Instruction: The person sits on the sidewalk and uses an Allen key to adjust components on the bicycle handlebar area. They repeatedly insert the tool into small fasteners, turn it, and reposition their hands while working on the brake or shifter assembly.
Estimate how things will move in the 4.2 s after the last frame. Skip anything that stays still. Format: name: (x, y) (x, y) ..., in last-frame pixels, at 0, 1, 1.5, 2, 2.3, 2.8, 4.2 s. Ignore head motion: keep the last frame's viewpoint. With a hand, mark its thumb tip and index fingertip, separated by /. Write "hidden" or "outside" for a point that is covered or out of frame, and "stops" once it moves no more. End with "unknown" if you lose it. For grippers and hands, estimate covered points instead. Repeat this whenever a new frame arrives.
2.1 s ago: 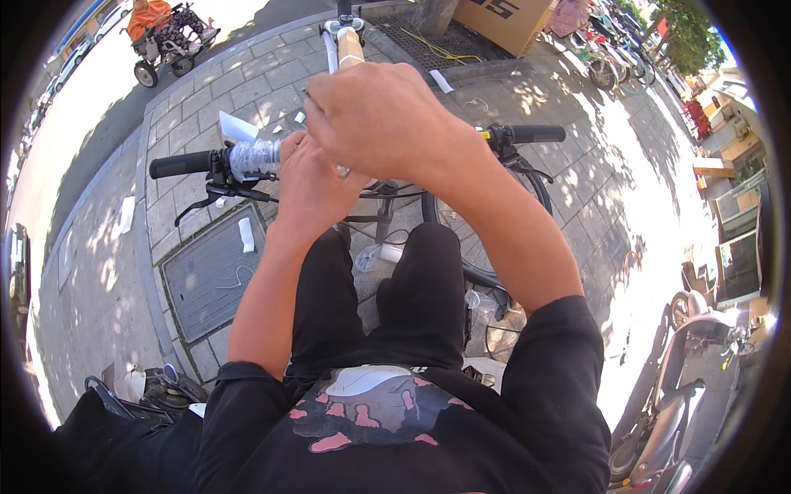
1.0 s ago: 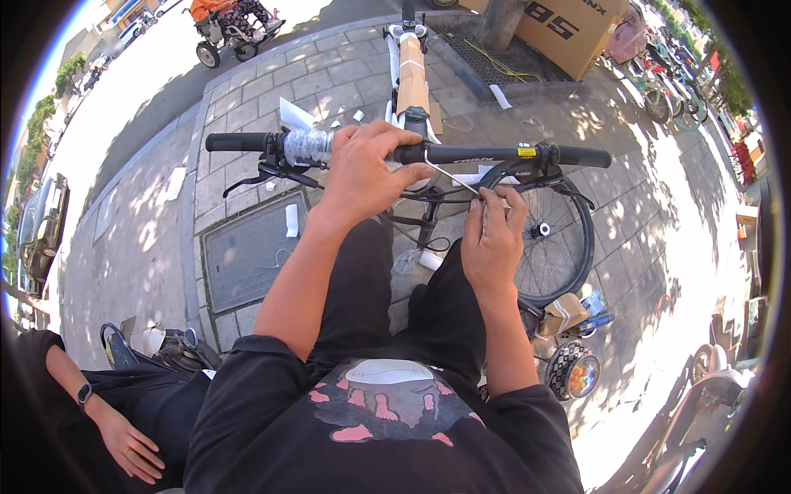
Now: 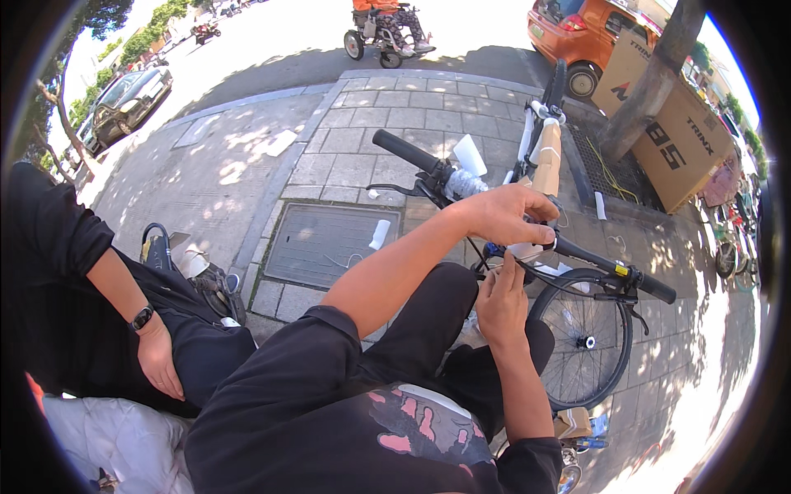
silver Allen key: hidden hidden hidden (585, 248) (575, 264) (559, 272) hidden
left hand: (549, 240)/(551, 217) (515, 220)/(510, 211) (528, 185)/(521, 199) (523, 237)/(521, 212) (524, 239)/(521, 216) stops
right hand: (492, 275)/(509, 251) (502, 271)/(503, 267) (543, 188)/(551, 187) (623, 249)/(624, 248) (608, 282)/(604, 281) (578, 297)/(566, 300) (476, 231)/(466, 241)

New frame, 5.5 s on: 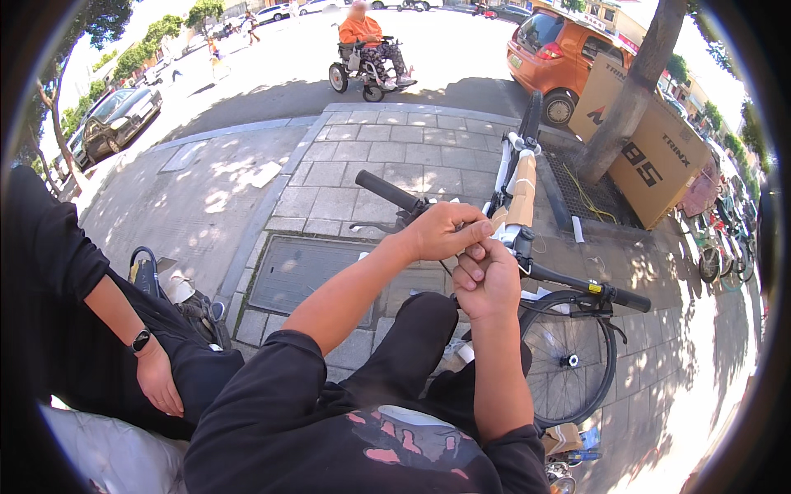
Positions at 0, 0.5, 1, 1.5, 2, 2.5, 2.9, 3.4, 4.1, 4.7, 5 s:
left hand: (486, 228)/(485, 231) (480, 234)/(479, 231) (483, 230)/(474, 225) (486, 219)/(483, 197) (489, 232)/(482, 198) (487, 222)/(485, 222) (494, 245)/(485, 223) (492, 247)/(482, 228) (485, 245)/(475, 228) (487, 244)/(479, 234) (490, 245)/(486, 233)
right hand: (485, 234)/(481, 238) (498, 239)/(482, 237) (484, 235)/(495, 235) (478, 233)/(487, 231) (477, 227)/(488, 228) (520, 209)/(527, 220) (551, 207)/(549, 222) (572, 214)/(566, 224) (587, 228)/(579, 231) (583, 230)/(576, 231) (567, 230)/(557, 222)

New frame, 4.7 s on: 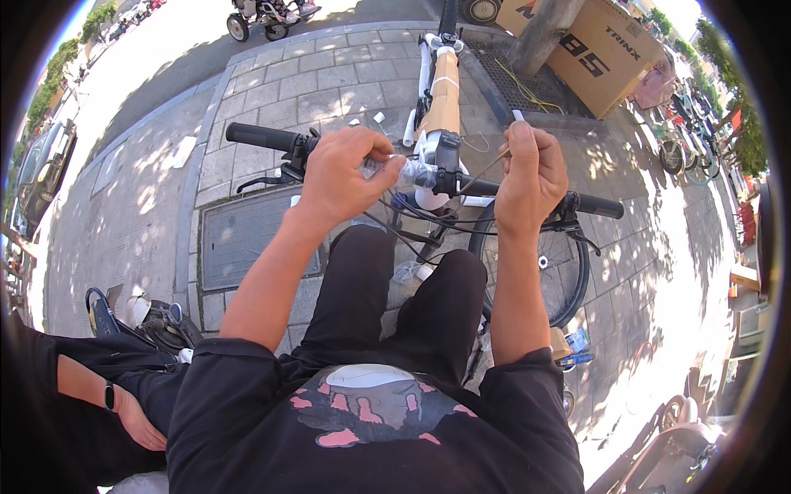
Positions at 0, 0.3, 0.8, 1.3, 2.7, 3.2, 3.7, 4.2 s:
silver Allen key: (487, 168) (483, 161) (491, 191) (464, 194) (483, 203) (476, 207) stops
left hand: (399, 165)/(385, 155) (404, 164)/(396, 151) (416, 186)/(416, 160) (408, 181)/(430, 159) (439, 208)/(434, 162) (442, 226)/(432, 163) (435, 202)/(426, 159) (434, 206)/(429, 159)
right hand: (521, 128)/(511, 130) (497, 131)/(483, 122) (506, 160)/(488, 151) (490, 172)/(474, 163) (518, 197)/(500, 202) (510, 206)/(500, 206) (520, 216)/(501, 225) (480, 236)/(485, 230)

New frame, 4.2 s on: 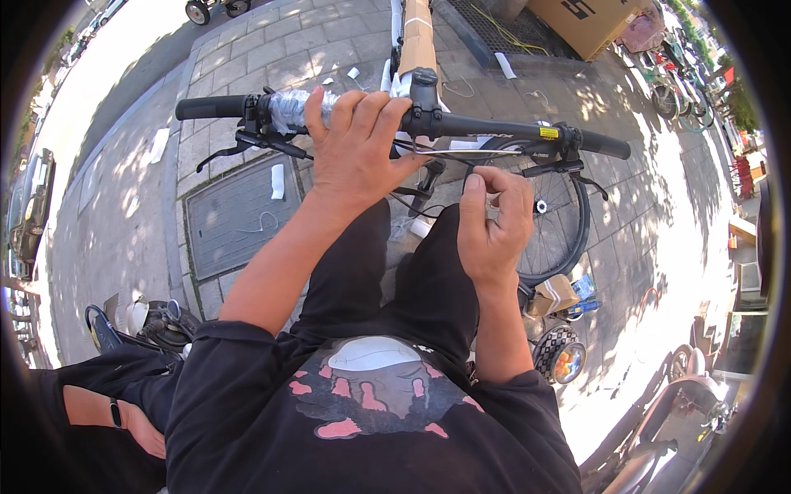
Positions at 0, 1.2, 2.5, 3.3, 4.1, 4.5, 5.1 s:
silver Allen key: (470, 152) (448, 171) hidden hidden hidden hidden hidden
right hand: (473, 183)/(479, 176) (439, 195)/(445, 187) (516, 230)/(515, 231) (459, 180)/(460, 185) (400, 164)/(405, 169) (397, 166)/(403, 171) (429, 158)/(434, 163)

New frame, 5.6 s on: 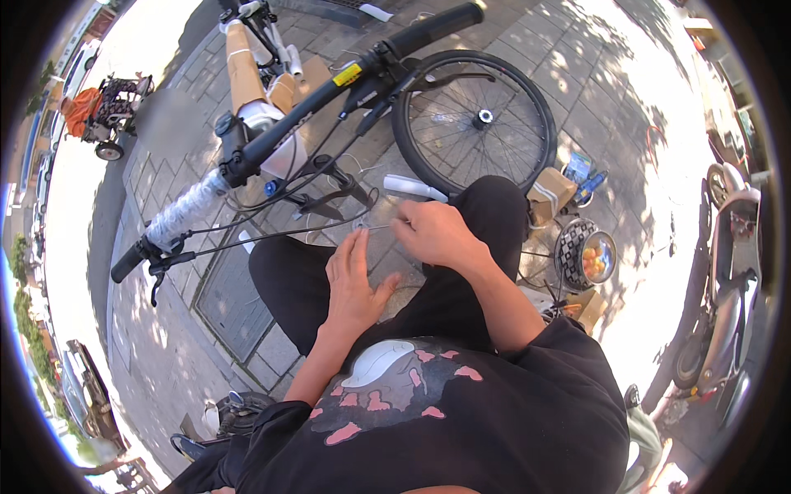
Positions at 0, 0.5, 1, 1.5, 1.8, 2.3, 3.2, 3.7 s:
silver Allen key: (378, 227) (401, 261) (398, 265) (399, 265) (419, 268) (422, 256) (398, 252) (390, 255)
small orange cherry tomato: hidden hidden hidden hidden (592, 256) (573, 185) (216, 488) outside
left hand: (388, 270)/(366, 234) (397, 275)/(399, 271) (392, 279)/(393, 278) (395, 280)/(394, 278) (413, 281)/(409, 282) (414, 272)/(411, 263) (394, 269)/(391, 263) (388, 272)/(385, 266)
right hand: (397, 220)/(406, 222) (503, 228)/(498, 231) (602, 263)/(602, 263) (581, 263)/(589, 266) (590, 271)/(596, 268) (576, 199)/(579, 183) outside/(172, 452) outside/(185, 473)

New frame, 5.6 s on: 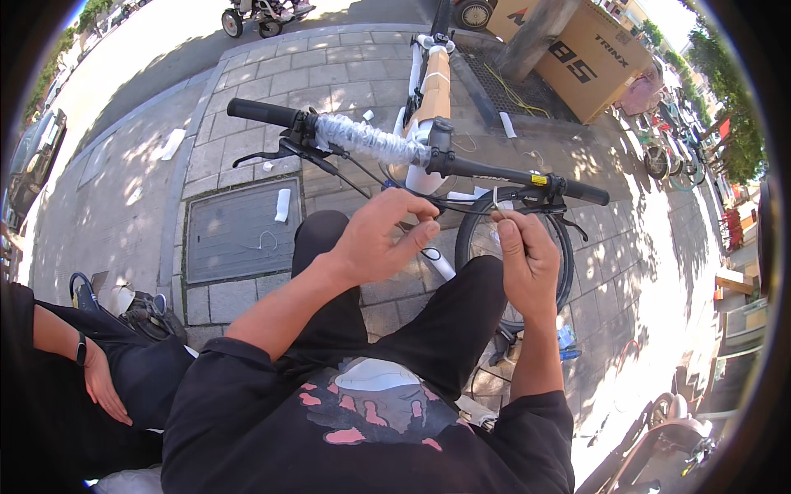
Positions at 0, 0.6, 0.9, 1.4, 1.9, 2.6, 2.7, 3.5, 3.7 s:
silver Allen key: (497, 203) (473, 168) (466, 164) (467, 164) (468, 164) (471, 173) (470, 170) (458, 169) (456, 162)
left hand: (432, 231)/(431, 213) (443, 178)/(445, 145) (446, 177)/(448, 145) (442, 174)/(438, 154) (447, 175)/(447, 145) stops
right hand: (502, 223)/(500, 212) (473, 174)/(500, 172) (471, 172)/(497, 169) (469, 167)/(472, 159) (470, 174)/(491, 182) (471, 178)/(501, 179) (471, 177)/(501, 178) (487, 167)/(494, 169) (479, 166)/(496, 168)

